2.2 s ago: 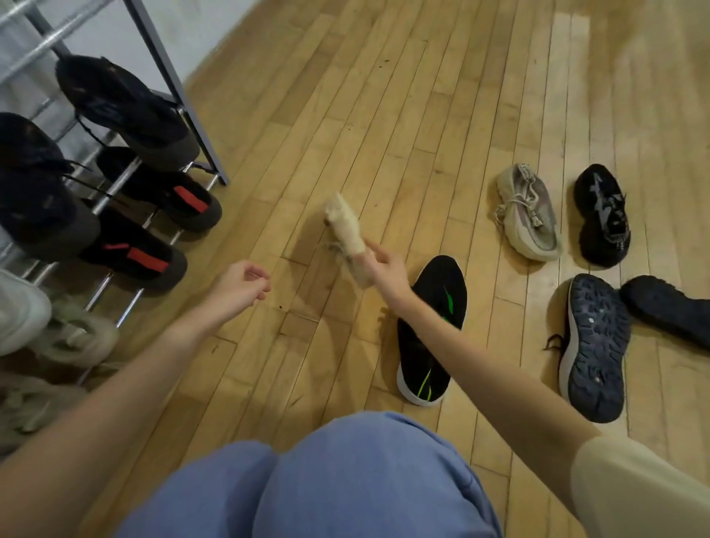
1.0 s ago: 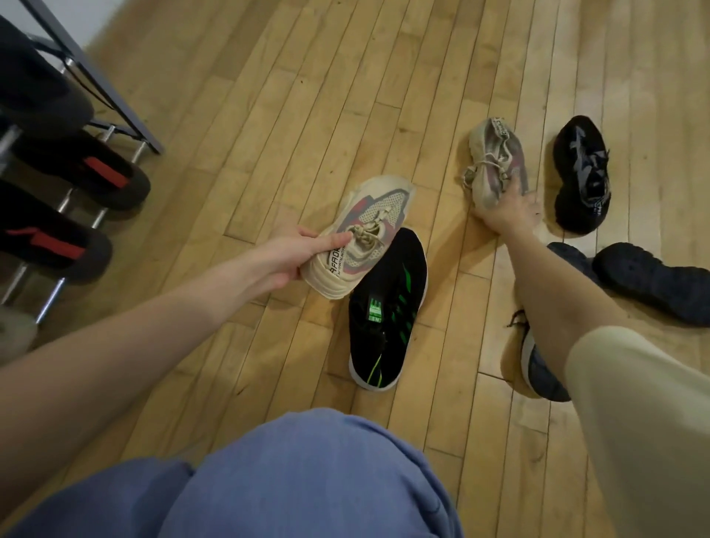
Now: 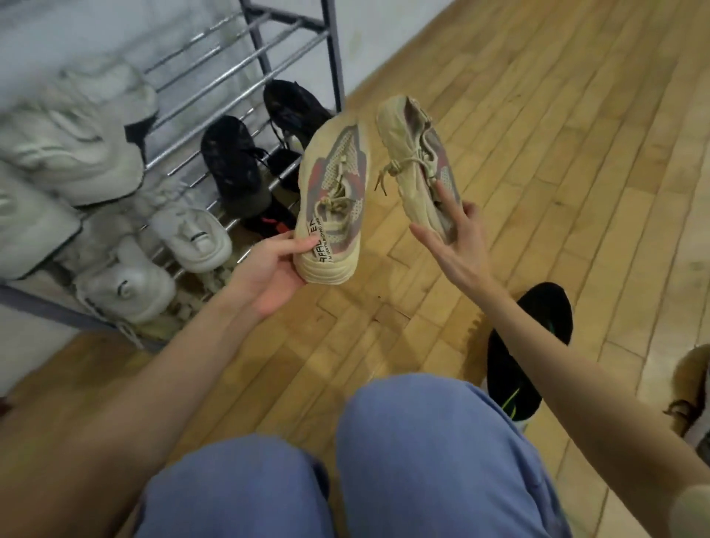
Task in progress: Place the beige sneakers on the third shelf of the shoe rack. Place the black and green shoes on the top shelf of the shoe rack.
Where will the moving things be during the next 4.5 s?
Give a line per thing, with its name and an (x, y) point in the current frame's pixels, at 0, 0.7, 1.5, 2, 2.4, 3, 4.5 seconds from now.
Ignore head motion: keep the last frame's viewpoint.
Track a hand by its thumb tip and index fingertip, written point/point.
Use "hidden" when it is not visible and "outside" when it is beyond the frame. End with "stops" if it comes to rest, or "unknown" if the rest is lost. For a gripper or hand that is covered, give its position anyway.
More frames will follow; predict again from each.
beige sneaker with gray and pink panels: (333, 200) (176, 42) (184, 34) (189, 55) stops
beige sneaker with gray and pink panels: (419, 166) outside (243, 5) (255, 12) stops
black and green shoe with white sole: (528, 349) (528, 349) (528, 349) (528, 349) (519, 349) (518, 347) (425, 263)
black and green shoe with white sole: (699, 416) (699, 416) (699, 416) (699, 416) (699, 416) (699, 416) (561, 291)
left hand: (321, 242)/(333, 231) (213, 64)/(207, 74) (207, 58)/(212, 56) (281, 178)/(294, 173) (381, 265)/(386, 259) (479, 351)/(457, 345) (417, 290)/(409, 277)
right hand: (416, 221)/(440, 181) (251, 36)/(280, 26) (280, 50)/(286, 16) (430, 217)/(441, 185) (523, 350)/(553, 335) (538, 361)/(535, 369) (573, 297)/(541, 293)

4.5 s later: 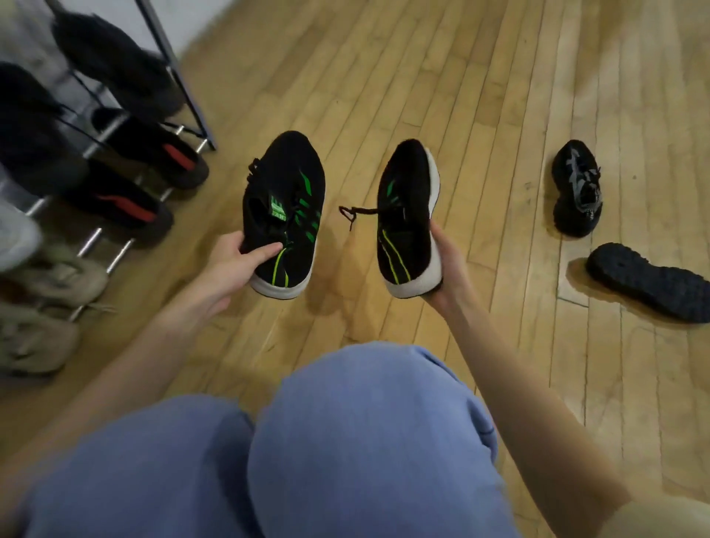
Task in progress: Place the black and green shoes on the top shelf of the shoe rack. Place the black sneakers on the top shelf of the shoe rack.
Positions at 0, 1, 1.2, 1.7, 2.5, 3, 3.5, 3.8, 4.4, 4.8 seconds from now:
black and green shoe with white sole: (284, 214) outside hidden hidden hidden hidden hidden hidden hidden hidden
black and green shoe with white sole: (407, 219) outside outside hidden hidden hidden hidden hidden hidden hidden
black sneaker with gray pattern: (577, 187) (577, 187) (577, 187) (577, 187) (577, 187) (577, 187) (577, 187) (577, 187) (568, 184) (497, 259)
left hand: (281, 245)/(275, 233) outside unknown
right hand: (424, 224)/(402, 226) outside outside unknown

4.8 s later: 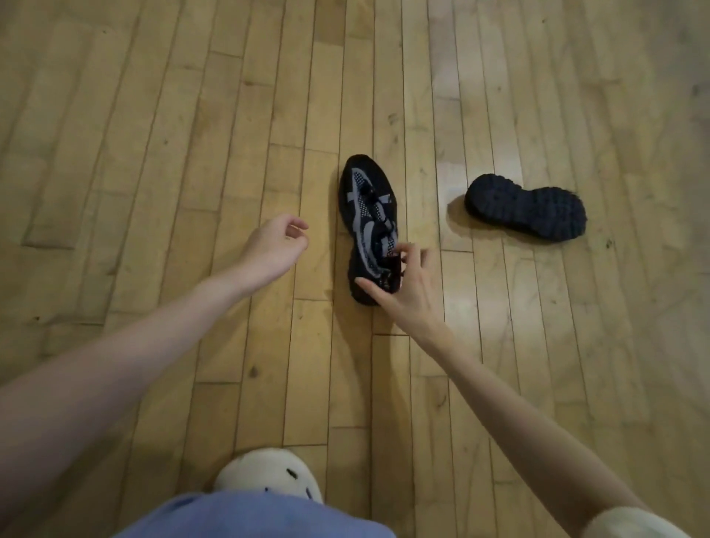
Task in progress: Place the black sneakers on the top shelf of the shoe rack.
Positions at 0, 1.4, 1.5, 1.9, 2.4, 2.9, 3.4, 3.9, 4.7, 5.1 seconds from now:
black sneaker with gray pattern: (369, 227) (158, 276) (106, 305) (94, 401) (78, 378) outside hidden hidden hidden hidden
black sneaker with gray pattern: (526, 207) (240, 192) (163, 179) outside outside outside hidden hidden hidden hidden
left hand: (306, 237)/(307, 224) (153, 276)/(151, 252) (115, 312)/(110, 290) (43, 407)/(74, 407) outside outside unknown
right hand: (364, 275)/(397, 243) (244, 235)/(312, 201) (181, 231)/(257, 193) (18, 335)/(86, 270) (20, 444)/(70, 359) outside/(24, 249) unknown

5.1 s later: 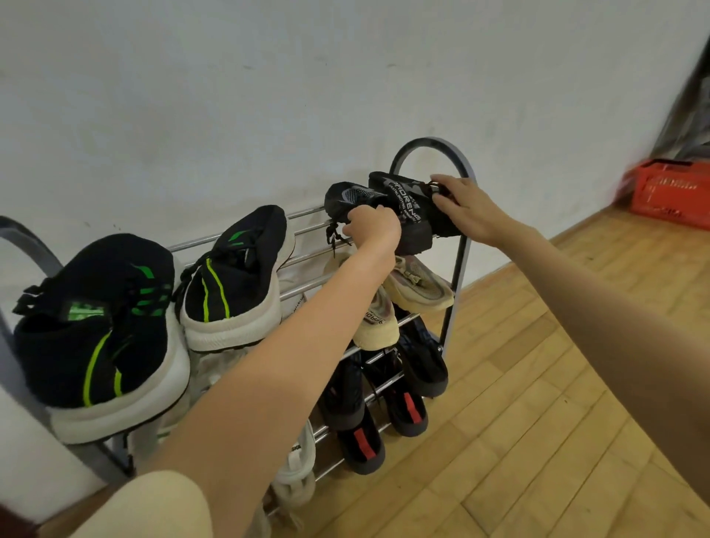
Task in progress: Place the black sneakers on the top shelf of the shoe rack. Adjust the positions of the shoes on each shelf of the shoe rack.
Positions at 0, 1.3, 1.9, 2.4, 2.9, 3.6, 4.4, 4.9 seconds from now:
black and green shoe with white sole: (104, 333) (104, 333) (93, 335) (157, 288) (119, 307) (119, 307) (179, 282) (185, 269)
black and green shoe with white sole: (236, 280) (236, 280) (253, 265) (289, 225) (201, 208) (105, 269) (99, 306) (90, 299)
black sneaker with gray pattern: (422, 202) (445, 209) stops
black sneaker with gray pattern: (377, 215) (370, 230) stops
left hand: (378, 210)/(364, 215) (277, 317)/(283, 282) (151, 419)/(160, 339) (218, 338)/(220, 307) (11, 302)/(30, 278) outside (134, 394)/(143, 318) (116, 371)/(96, 350)
right hand: (433, 198)/(431, 182) (307, 328)/(322, 274) (224, 318)/(241, 263) (276, 274)/(294, 220) (190, 264)/(209, 209) (50, 319)/(94, 278) (212, 332)/(198, 269) (206, 331)/(200, 287)

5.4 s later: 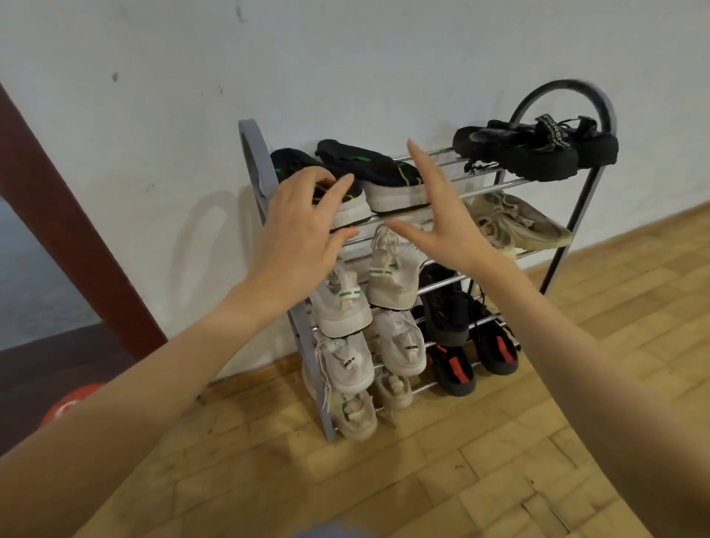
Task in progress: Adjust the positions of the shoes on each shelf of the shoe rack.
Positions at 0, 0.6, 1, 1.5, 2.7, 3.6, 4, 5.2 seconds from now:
beige sneaker with gray and pink panels: (528, 222) (528, 222) (528, 222) (528, 222) (528, 222) (569, 239) (545, 264) (530, 227)
white sneaker with green stripe: (339, 295) (333, 286) (333, 286) (332, 286) (316, 289) stops
white sneaker with green stripe: (393, 268) (394, 265) (395, 266) (381, 269) (371, 268) stops
left hand: (352, 229)/(342, 180) (357, 324)/(351, 269) (347, 327)/(356, 279) (339, 330)/(351, 289) (498, 280)/(518, 247) (497, 216)/(498, 236) (520, 251)/(525, 265) (499, 259)/(496, 235)
right hand: (388, 218)/(407, 154) (376, 314)/(382, 268) (388, 313)/(374, 259) (407, 315)/(395, 292) (545, 251)/(560, 257) (637, 257)/(624, 257) (589, 222)/(574, 242) (566, 233)/(555, 219)

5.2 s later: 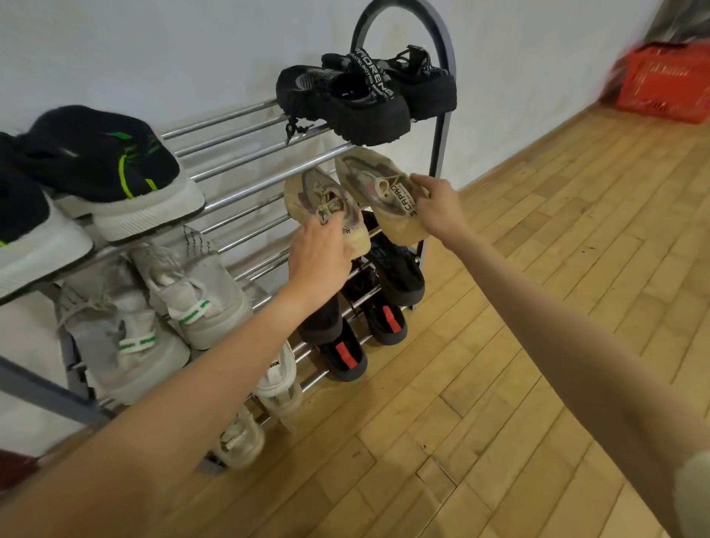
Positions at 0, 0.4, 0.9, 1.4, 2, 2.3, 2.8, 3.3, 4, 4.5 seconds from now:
beige sneaker with gray and pink panels: (326, 207) (328, 208) (327, 209) (345, 190) (346, 193) (346, 193) (346, 193) (346, 193) (346, 193) hidden
beige sneaker with gray and pink panels: (383, 193) (380, 186) (375, 178) (395, 177) (405, 178) (405, 178) (405, 178) (405, 178) (405, 178) hidden
black lace-up shoe with gray sole: (321, 322) (321, 322) (321, 322) (321, 322) (321, 322) (332, 302) (326, 293) (339, 283) (352, 264) (348, 264)
black lace-up shoe with gray sole: (395, 266) (395, 266) (395, 266) (395, 266) (388, 258) (388, 259) (374, 244) (377, 245) stops
black shoe with red heel stripe: (343, 353) (343, 353) (343, 353) (343, 353) (343, 353) (343, 353) (343, 353) (343, 353) (343, 353) (337, 334)
left hand: (347, 244)/(341, 213) (336, 243)/(344, 218) (345, 252)/(345, 221) (379, 217)/(377, 202) (351, 307)/(360, 294) (337, 334)/(327, 299) (338, 330)/(315, 307) (362, 305)/(337, 293) (384, 285)/(364, 272) (361, 362)/(336, 329)
right hand: (419, 196)/(410, 179) (409, 181)/(411, 176) (404, 200)/(409, 172) (439, 213)/(412, 167) (404, 278)/(417, 267) (387, 300)/(408, 277) (385, 275)/(401, 252) (391, 274)/(408, 252) (401, 273)/(427, 246) (382, 344)/(388, 310)

